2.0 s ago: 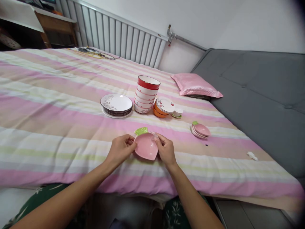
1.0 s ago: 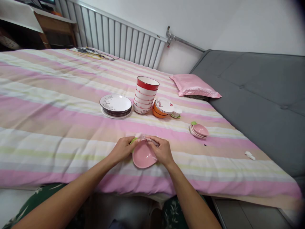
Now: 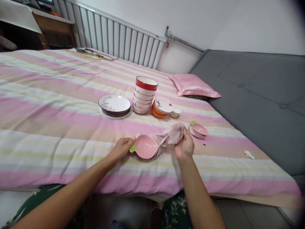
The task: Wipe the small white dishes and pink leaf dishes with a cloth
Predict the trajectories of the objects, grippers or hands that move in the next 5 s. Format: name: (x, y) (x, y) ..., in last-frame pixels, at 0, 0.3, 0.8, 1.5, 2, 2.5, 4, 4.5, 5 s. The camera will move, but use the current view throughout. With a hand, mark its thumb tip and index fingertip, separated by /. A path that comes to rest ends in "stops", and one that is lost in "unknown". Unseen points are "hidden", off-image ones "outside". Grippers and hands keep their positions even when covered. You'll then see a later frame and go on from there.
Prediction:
pale pink cloth: (168, 136) (161, 138) (142, 147) (149, 136) (145, 140) (144, 147) (144, 148) (143, 138) (148, 143)
right hand: (184, 128)/(183, 129) (169, 131)/(167, 131) (156, 145)/(150, 142) (162, 132)/(162, 128) (150, 146)/(146, 137) (149, 155)/(145, 154) (145, 156)/(138, 156) (144, 142)/(140, 143) (149, 149)/(146, 146)

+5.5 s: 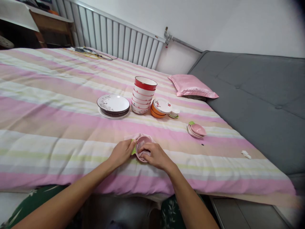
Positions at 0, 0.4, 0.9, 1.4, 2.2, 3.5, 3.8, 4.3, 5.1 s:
pale pink cloth: (143, 147) (141, 142) (159, 142) (157, 139) (145, 137) (142, 138) (150, 151) (140, 140) (145, 137)
left hand: (137, 140)/(134, 150) (137, 141)/(134, 150) (138, 141)/(134, 150) (140, 145)/(134, 150) (143, 150)/(137, 151) stops
right hand: (145, 155)/(138, 154) (143, 146)/(139, 145) (161, 132)/(162, 131) (160, 133)/(160, 130) (151, 137)/(144, 134) (148, 139)/(141, 136) (156, 134)/(146, 135) (147, 143)/(140, 138) (153, 137)/(144, 135)

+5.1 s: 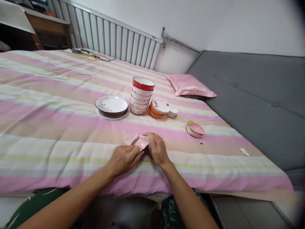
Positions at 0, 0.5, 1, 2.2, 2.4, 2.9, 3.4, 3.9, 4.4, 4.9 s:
pink dish with green leaf handle: (142, 144) (144, 143) (139, 147) (139, 143) (137, 144) (135, 147) (138, 148) (137, 148) (141, 146) (136, 150)
pale pink cloth: (143, 138) (150, 151) (137, 141) (147, 148) (146, 148) (141, 141) (141, 141) (141, 141) (150, 151) (141, 142)
left hand: (142, 153)/(136, 155) (142, 153)/(136, 156) (140, 152)/(137, 154) (138, 151)/(130, 156) (137, 147)/(131, 150) (138, 148)/(134, 149) (142, 152)/(138, 140) (136, 151)/(137, 142) (136, 151)/(137, 142) (137, 153)/(137, 144)
right hand: (151, 137)/(142, 136) (156, 134)/(149, 143) (141, 146)/(137, 140) (152, 136)/(142, 136) (150, 138)/(141, 137) (147, 142)/(139, 138) (146, 143)/(141, 137) (146, 143)/(140, 138) (157, 136)/(146, 137) (144, 147)/(139, 140)

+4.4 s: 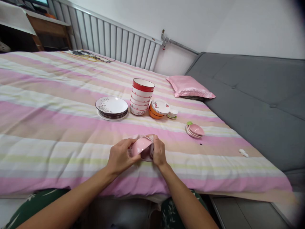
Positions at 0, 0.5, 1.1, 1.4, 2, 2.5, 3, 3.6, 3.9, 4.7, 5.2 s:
pink dish with green leaf handle: (141, 146) (136, 150) (140, 148) (141, 147) (137, 150) (139, 148) (141, 147) (135, 151) (135, 150) (142, 147) (134, 151)
pale pink cloth: (150, 151) (141, 142) (145, 141) (149, 154) (141, 143) (143, 140) (150, 154) (139, 144) (138, 144) (149, 154) (138, 144)
right hand: (157, 136)/(146, 138) (144, 147)/(139, 141) (150, 141)/(143, 139) (155, 137)/(145, 139) (146, 146)/(139, 141) (149, 142)/(140, 139) (154, 137)/(144, 139) (143, 148)/(136, 140) (142, 148)/(135, 140) (155, 136)/(145, 138) (143, 149)/(135, 141)

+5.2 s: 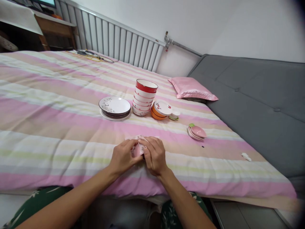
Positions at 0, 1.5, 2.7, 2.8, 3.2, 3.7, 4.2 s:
pink dish with green leaf handle: (137, 151) (139, 146) (129, 137) (132, 139) (142, 144) (137, 152) (140, 151)
pale pink cloth: (141, 144) (149, 153) (150, 147) (150, 147) (153, 148) (138, 147) (145, 144)
left hand: (140, 152)/(140, 144) (142, 149)/(138, 139) (120, 130)/(125, 133) (123, 133)/(128, 135) (143, 146)/(137, 137) (140, 155)/(142, 145) (142, 152)/(141, 144)
right hand: (146, 149)/(139, 141) (154, 139)/(143, 137) (160, 136)/(155, 147) (161, 135)/(156, 145) (161, 136)/(154, 142) (145, 152)/(135, 143) (153, 141)/(143, 138)

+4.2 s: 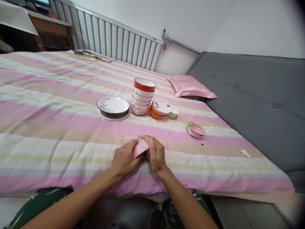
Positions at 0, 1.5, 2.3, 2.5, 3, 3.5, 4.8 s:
pink dish with green leaf handle: (139, 150) (140, 147) (133, 153) (134, 151) (139, 146) (134, 155) (137, 147)
pale pink cloth: (143, 143) (149, 151) (138, 147) (138, 144) (148, 148) (136, 148) (151, 147)
left hand: (141, 152)/(140, 143) (142, 150)/(139, 143) (136, 152)/(135, 147) (137, 150)/(136, 145) (139, 150)/(137, 142) (137, 152)/(136, 147) (135, 140)/(135, 139)
right hand: (152, 141)/(141, 137) (154, 137)/(144, 138) (137, 155)/(133, 143) (142, 148)/(136, 141) (154, 138)/(148, 146) (140, 153)/(134, 145) (160, 135)/(153, 137)

